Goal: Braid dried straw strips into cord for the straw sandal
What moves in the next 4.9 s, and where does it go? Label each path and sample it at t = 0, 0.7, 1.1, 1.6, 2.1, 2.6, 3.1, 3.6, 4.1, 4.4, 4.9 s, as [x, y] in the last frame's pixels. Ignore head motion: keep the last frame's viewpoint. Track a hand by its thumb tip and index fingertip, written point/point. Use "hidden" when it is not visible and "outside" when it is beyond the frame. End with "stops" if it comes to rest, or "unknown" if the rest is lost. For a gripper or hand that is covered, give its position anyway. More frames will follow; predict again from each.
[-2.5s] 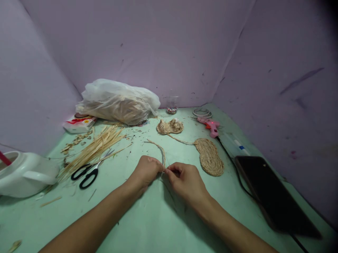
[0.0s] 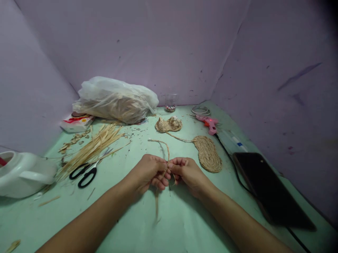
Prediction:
braided straw cord: [168, 164] [167, 167] [166, 168] [167, 167] [167, 167] [169, 167] [166, 165] [170, 167] [179, 177] [181, 176] [185, 180]
left hand: [169, 168]/[170, 168] [168, 169]/[165, 172] [166, 170]/[166, 173] [167, 170]/[168, 174] [167, 170]/[168, 173] [168, 171]/[169, 174] [165, 168]/[165, 167] [169, 172]/[169, 174] [172, 188]/[173, 192] [170, 192]/[170, 194] [170, 209]/[168, 210]
right hand: [167, 166]/[168, 168] [166, 168]/[168, 170] [166, 168]/[168, 169] [167, 167]/[169, 168] [167, 167]/[169, 168] [173, 170]/[172, 173] [169, 173]/[167, 175] [181, 151]/[179, 155] [188, 145]/[187, 144] [190, 144]/[190, 143] [191, 144]/[191, 143]

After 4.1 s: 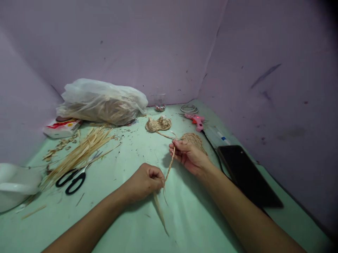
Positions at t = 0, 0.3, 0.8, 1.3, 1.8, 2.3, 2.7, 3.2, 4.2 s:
braided straw cord: [167, 174] [169, 173] [172, 176] [178, 180] [157, 162] stops
left hand: [160, 185]/[161, 188] [159, 189]/[159, 191] [159, 205]/[157, 206] [165, 205]/[163, 211] [158, 167]/[156, 172] [158, 169]/[156, 173] [158, 168]/[157, 172] [156, 168]/[154, 172] [153, 162]/[154, 158]
right hand: [175, 143]/[174, 142] [177, 142]/[176, 141] [178, 142]/[177, 141] [182, 142]/[183, 138] [159, 165]/[159, 166] [157, 172]/[157, 171] [158, 167]/[156, 165] [156, 166]/[158, 169] [158, 163]/[160, 165]

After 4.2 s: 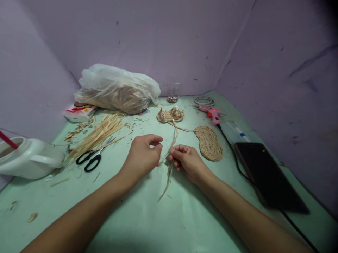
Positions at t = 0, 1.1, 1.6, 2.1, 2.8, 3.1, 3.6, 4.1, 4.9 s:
braided straw cord: [170, 151] [167, 151] [164, 149] [166, 149] [170, 150] [171, 145] [169, 147] [168, 148] [163, 149]
left hand: [166, 150]/[166, 147] [165, 157]/[166, 159] [165, 155]/[159, 155] [167, 155]/[166, 155] [166, 155]/[166, 159] [169, 162]/[169, 162] [168, 155]/[171, 154] [167, 157]/[167, 158] [164, 154]/[164, 152]
right hand: [170, 152]/[172, 154] [168, 154]/[169, 158] [168, 159]/[165, 162] [179, 141]/[177, 146] [170, 153]/[172, 156] [169, 153]/[171, 154] [166, 151]/[169, 155] [166, 151]/[168, 153] [166, 160]/[163, 166]

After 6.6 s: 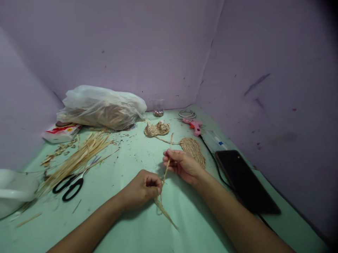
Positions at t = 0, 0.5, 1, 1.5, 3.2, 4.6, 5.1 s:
braided straw cord: [164, 177] [166, 172] [164, 170] [166, 172] [159, 171] [160, 151] [159, 149]
left hand: [159, 192]/[158, 195] [153, 191]/[152, 196] [151, 192]/[154, 194] [153, 190]/[155, 193] [152, 183]/[148, 187] [64, 174]/[71, 174] [67, 189]/[76, 179]
right hand: [166, 152]/[165, 155] [178, 144]/[176, 147] [175, 143]/[174, 146] unknown

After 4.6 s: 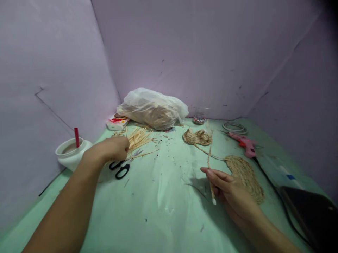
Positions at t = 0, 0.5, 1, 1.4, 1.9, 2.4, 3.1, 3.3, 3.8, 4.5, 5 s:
braided straw cord: [209, 162] [209, 159] [207, 159] [205, 159] [203, 160] [202, 161] [208, 161] [211, 162] [209, 165] [207, 168] [206, 186]
black-handled scissors: [125, 163] [126, 163] [120, 165] [125, 147] [115, 120] [171, 153] [191, 181] [190, 180] [189, 179] [179, 166] [183, 173]
left hand: [122, 155]/[125, 157] [121, 168]/[126, 162] [117, 163]/[117, 160] [125, 152]/[128, 146] [117, 124]/[117, 119] [178, 157]/[177, 148] [186, 192]/[192, 172] [185, 191]/[191, 170] [182, 187]/[192, 172] [186, 174]/[185, 162] [181, 181]/[189, 177]
right hand: [206, 170]/[201, 169] [208, 169]/[206, 170] [207, 170]/[204, 172] [205, 171]/[202, 175] [204, 171]/[202, 176] [204, 171]/[199, 171] [207, 181]/[206, 173] [206, 182]/[202, 174] [206, 186]/[204, 181] [209, 183]/[205, 180] [214, 178]/[204, 189]

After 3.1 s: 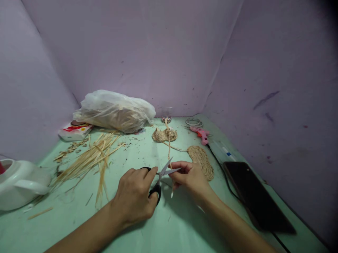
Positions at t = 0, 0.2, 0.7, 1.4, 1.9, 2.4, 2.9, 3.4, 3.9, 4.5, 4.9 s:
braided straw cord: [170, 156] [171, 157] [169, 159] [167, 163] [166, 179] [162, 180] [168, 177] [170, 180] stops
black-handled scissors: [158, 178] [157, 177] [156, 177] [146, 166] [149, 173] [158, 179] [108, 148] [151, 179] [150, 179] [150, 181] [144, 168]
left hand: [152, 190]/[158, 169] [151, 189]/[157, 168] [149, 187]/[157, 169] [149, 173]/[149, 162] [144, 181]/[153, 176] [160, 186]/[161, 177] [115, 150]/[110, 145] [146, 190]/[152, 172] [142, 190]/[151, 171] [140, 192]/[152, 185] [142, 178]/[147, 163]
right hand: [169, 174]/[168, 168] [167, 176]/[165, 169] [167, 179]/[166, 176] [169, 176]/[167, 174] [171, 170]/[165, 183] [155, 179]/[155, 183] [165, 167]/[163, 169] [165, 173]/[163, 173] [165, 173]/[164, 175] [164, 174]/[163, 174] [165, 171]/[163, 171]

